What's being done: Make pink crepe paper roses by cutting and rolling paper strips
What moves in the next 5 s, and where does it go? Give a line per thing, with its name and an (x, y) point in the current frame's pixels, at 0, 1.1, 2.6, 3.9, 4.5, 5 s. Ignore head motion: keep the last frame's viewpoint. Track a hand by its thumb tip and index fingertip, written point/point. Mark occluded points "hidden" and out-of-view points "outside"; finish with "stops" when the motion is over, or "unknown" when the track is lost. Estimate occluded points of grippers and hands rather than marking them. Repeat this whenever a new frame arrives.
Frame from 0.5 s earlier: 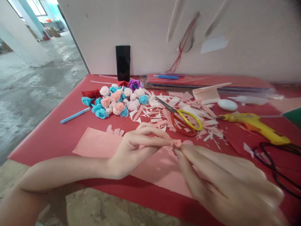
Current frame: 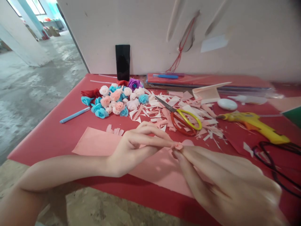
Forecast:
small pink crepe paper rosebud: (178, 147) (172, 151) (171, 155) (168, 156) (164, 162) hidden
left hand: (165, 145)/(185, 151) (172, 158)/(181, 159) (168, 161)/(180, 151) (171, 168)/(165, 164) (168, 165)/(165, 165) (162, 159)/(157, 165)
right hand: (187, 153)/(173, 156) (179, 153)/(173, 172) (165, 161)/(168, 159) (178, 160)/(172, 169) (182, 156)/(175, 176) (182, 162)/(172, 171)

